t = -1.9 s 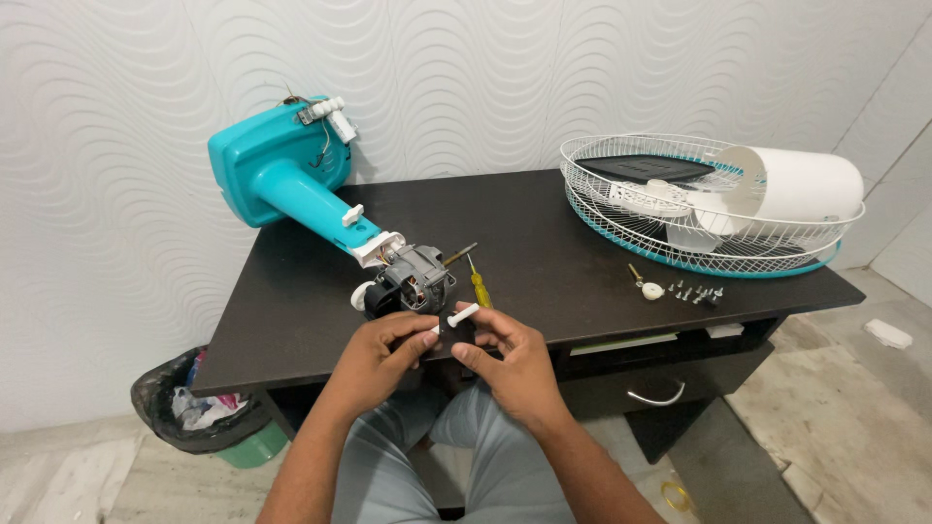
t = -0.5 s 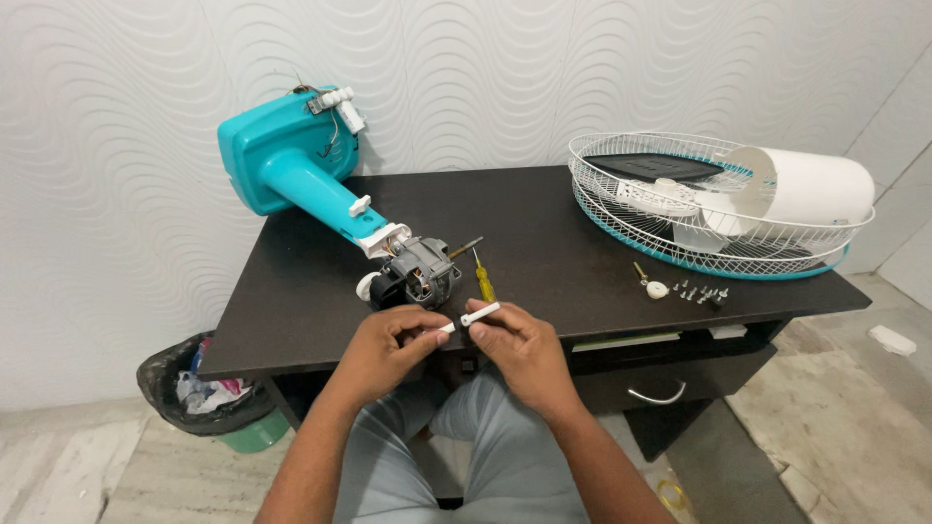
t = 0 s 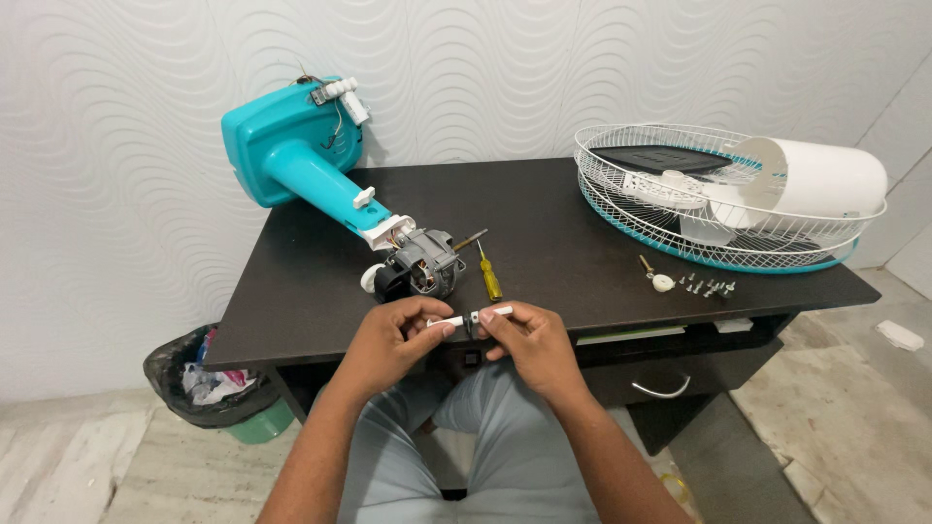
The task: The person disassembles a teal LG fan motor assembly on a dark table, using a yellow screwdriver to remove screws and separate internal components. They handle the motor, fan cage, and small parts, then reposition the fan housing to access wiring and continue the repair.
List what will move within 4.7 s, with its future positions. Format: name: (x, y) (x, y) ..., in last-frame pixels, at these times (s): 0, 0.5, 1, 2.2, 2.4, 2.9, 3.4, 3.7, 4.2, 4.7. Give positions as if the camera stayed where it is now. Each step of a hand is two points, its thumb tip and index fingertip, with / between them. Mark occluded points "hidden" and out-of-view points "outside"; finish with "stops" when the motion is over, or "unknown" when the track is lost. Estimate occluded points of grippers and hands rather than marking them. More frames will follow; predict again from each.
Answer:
white plastic pull knob: (446, 322) (434, 318) (430, 322) (448, 334) (449, 344) (446, 345) (464, 354) (456, 334) (448, 307) (447, 303)
white plastic gear shaft: (494, 313) (469, 328) (457, 362) (473, 366) (472, 362) (468, 352) (493, 377) (495, 349) (475, 308) (482, 303)
black gearbox cover plate: (467, 323) (458, 331) (447, 347) (478, 343) (474, 345) (454, 359) (474, 350) (466, 340) (467, 312) (472, 310)
left hand: (447, 328)/(447, 323) (443, 320)/(442, 320) (438, 317)/(429, 331) (460, 325)/(449, 329) (458, 312)/(432, 340) (440, 300)/(428, 352) (471, 306)/(448, 340) (451, 292)/(435, 335) (451, 281)/(436, 318) (451, 306)/(447, 307)
right hand: (485, 314)/(476, 318) (472, 326)/(468, 340) (464, 340)/(446, 372) (483, 352)/(471, 383) (477, 355)/(469, 384) (463, 352)/(476, 363) (489, 345)/(493, 386) (475, 345)/(480, 338) (474, 297)/(481, 311) (481, 290)/(486, 318)

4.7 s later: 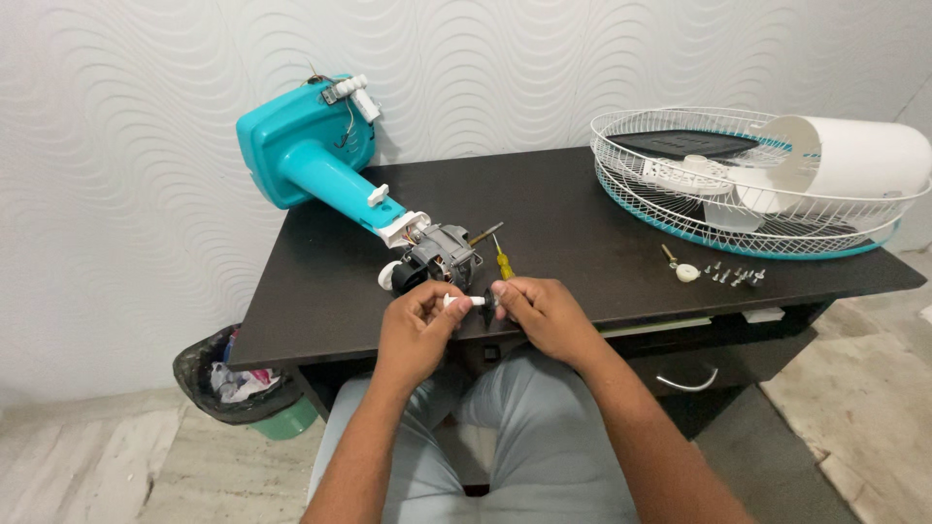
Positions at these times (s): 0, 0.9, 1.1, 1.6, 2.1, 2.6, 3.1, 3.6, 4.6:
white plastic gear shaft: (498, 300) (508, 298) (507, 301) (507, 301) (517, 303) stops
left hand: (467, 303)/(463, 305) (463, 308)/(457, 277) (458, 297)/(463, 294) (464, 315)/(465, 288) (464, 317)/(465, 298) (466, 316)/(460, 285) (467, 316)/(460, 288) (459, 307)/(461, 290) (457, 316)/(456, 299)

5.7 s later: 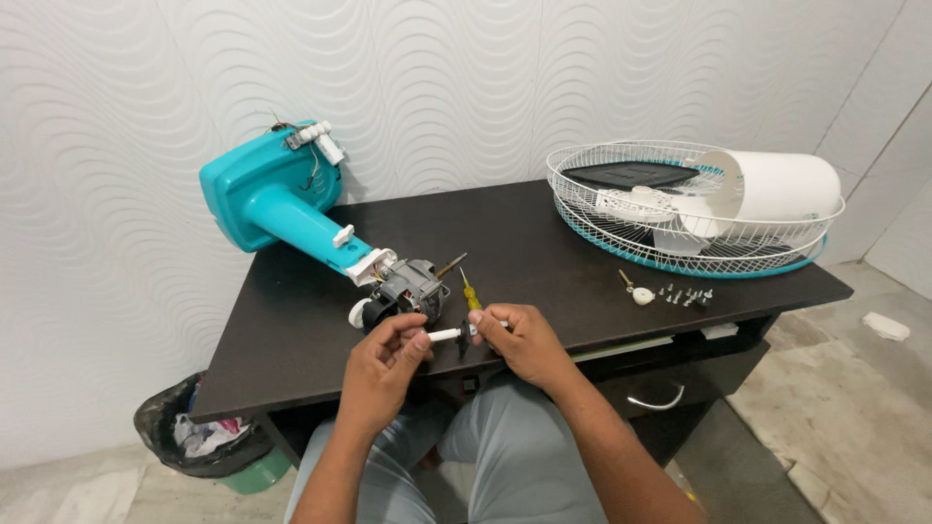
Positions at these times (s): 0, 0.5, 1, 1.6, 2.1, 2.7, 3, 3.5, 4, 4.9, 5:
white plastic pull knob: (443, 335) (444, 335) (442, 337) (444, 336) (446, 337) (445, 336) (441, 338) (439, 336) (437, 336) (449, 347) (462, 359)
left hand: (423, 338)/(426, 327) (424, 337)/(427, 328) (423, 336)/(428, 330) (428, 338)/(432, 335) (430, 339)/(432, 334) (426, 339)/(428, 334) (421, 337)/(424, 325) (430, 347)/(428, 329) (430, 346)/(429, 332) (448, 357)/(445, 346) (457, 364)/(453, 353)
right hand: (474, 315)/(479, 344) (474, 315)/(479, 345) (474, 314)/(478, 346) (474, 314)/(478, 345) (474, 314)/(480, 346) (474, 314)/(479, 345) (475, 315)/(480, 345) (476, 312)/(480, 345) (479, 310)/(483, 343) (476, 320)/(474, 320) (473, 326)/(467, 322)

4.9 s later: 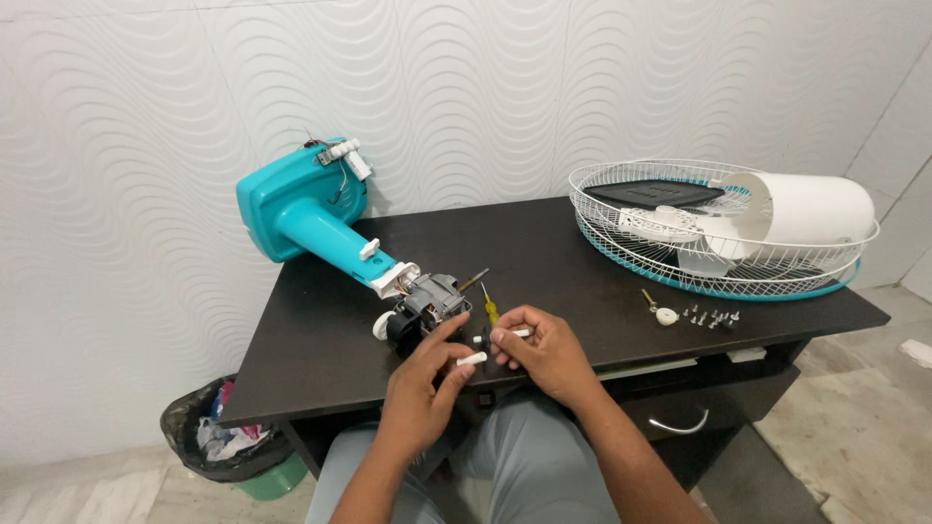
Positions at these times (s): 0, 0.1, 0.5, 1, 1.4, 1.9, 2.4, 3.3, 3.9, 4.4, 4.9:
white plastic pull knob: (470, 360) (484, 372) (485, 375) (489, 379) (488, 380) (484, 370) (473, 357) (472, 357) (477, 358) (485, 362) (653, 282)
white plastic gear shaft: (513, 335) (511, 336) (506, 344) (504, 341) (499, 333) (552, 298) (520, 363) (627, 324) (609, 321) (529, 367) (692, 308)
black gearbox cover plate: (485, 344) (484, 349) (480, 356) (486, 361) (487, 362) (485, 351) (494, 352) (609, 315) (641, 299) (630, 295) (630, 295)
left hand: (469, 369)/(466, 358) (478, 377)/(474, 366) (483, 384)/(477, 371) (483, 387)/(480, 374) (483, 385)/(480, 371) (483, 380)/(477, 365) (472, 369)/(467, 360) (473, 367)/(467, 362) (476, 369)/(472, 364) (485, 370)/(483, 357) (476, 369)/(473, 353)
right hand: (498, 333)/(495, 333) (495, 339)/(488, 335) (492, 351)/(489, 343) (492, 353)/(490, 344) (492, 340)/(493, 343) (535, 311)/(525, 307) (486, 372)/(481, 338) (593, 326)/(619, 308) (603, 314)/(614, 301) (489, 367)/(490, 348) (659, 294)/(670, 285)

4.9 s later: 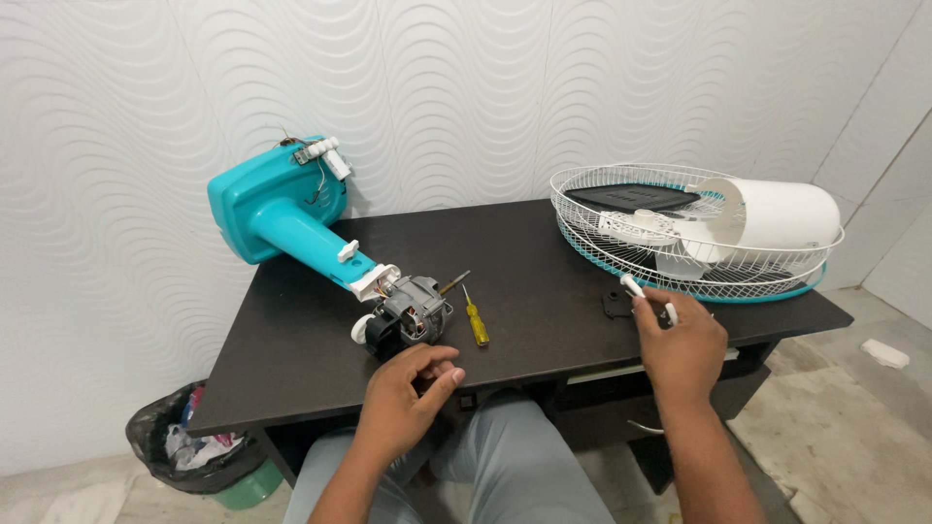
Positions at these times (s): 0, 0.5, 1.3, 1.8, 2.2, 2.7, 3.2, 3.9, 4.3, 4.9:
teal fan stand with motor: (309, 239) (309, 239) (309, 239) (309, 239) (309, 239) (309, 239) (309, 239) (309, 239) (309, 239) (274, 246)
yellow screwdriver: (475, 316) (475, 316) (475, 316) (475, 316) (475, 316) (475, 316) (475, 316) (470, 308) (482, 301) (491, 285)
white plastic pull knob: (633, 287) (620, 305) stops
white plastic gear shaft: (671, 313) (677, 302) (645, 305) (631, 298) (630, 306) stops
left hand: (457, 375)/(454, 358) (458, 372)/(454, 358) (459, 372)/(455, 360) (457, 373)/(455, 362) (458, 375)/(455, 359) (305, 311)/(322, 306) (370, 300)/(378, 309) (295, 267)/(308, 275) (337, 260)/(353, 254) (349, 262)/(351, 258)
right hand: (640, 298)/(650, 289) (636, 301)/(665, 289) (645, 315)/(658, 316) (606, 307)/(630, 315) (530, 338)/(559, 349) (492, 328)/(516, 333) (492, 291)/(513, 322) (477, 334)/(479, 305) (501, 305)/(511, 313) (513, 299)/(517, 309)

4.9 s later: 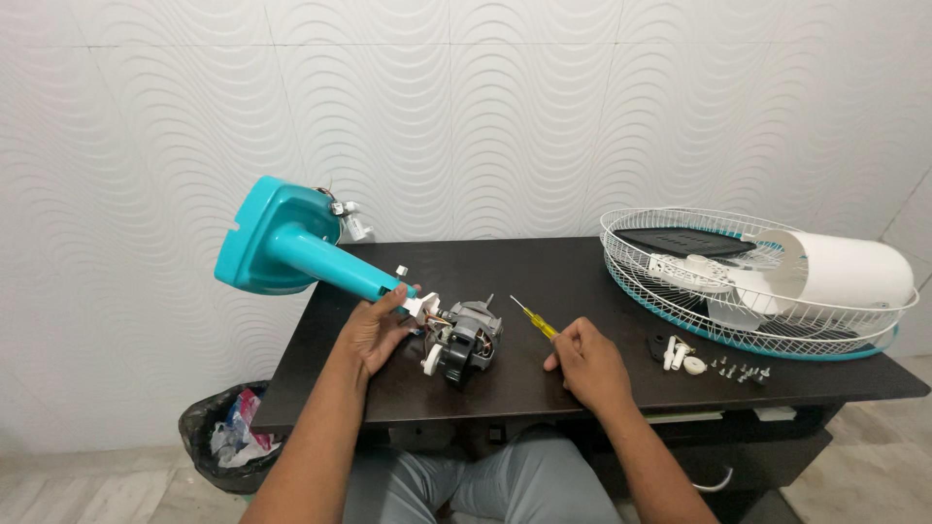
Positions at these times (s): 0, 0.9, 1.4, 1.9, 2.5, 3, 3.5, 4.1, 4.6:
teal fan stand with motor: (338, 268) (339, 269) (329, 298) (320, 322) stops
yellow screwdriver: (537, 322) (531, 345) (538, 349) (558, 339) (528, 343) (519, 341) (516, 344) (517, 355) (514, 356)
left hand: (403, 287)/(403, 283) (415, 307)/(425, 282) (446, 339)/(448, 300) (452, 335)/(446, 308) (451, 333)/(440, 312) (452, 332)/(442, 309) stops
right hand: (558, 337)/(560, 347) (553, 346)/(539, 339) (549, 349)/(553, 352) (569, 332)/(553, 328) (547, 337)/(526, 333) (529, 334)/(515, 331) (533, 334)/(512, 337) (544, 350)/(519, 348) (548, 354)/(521, 352)

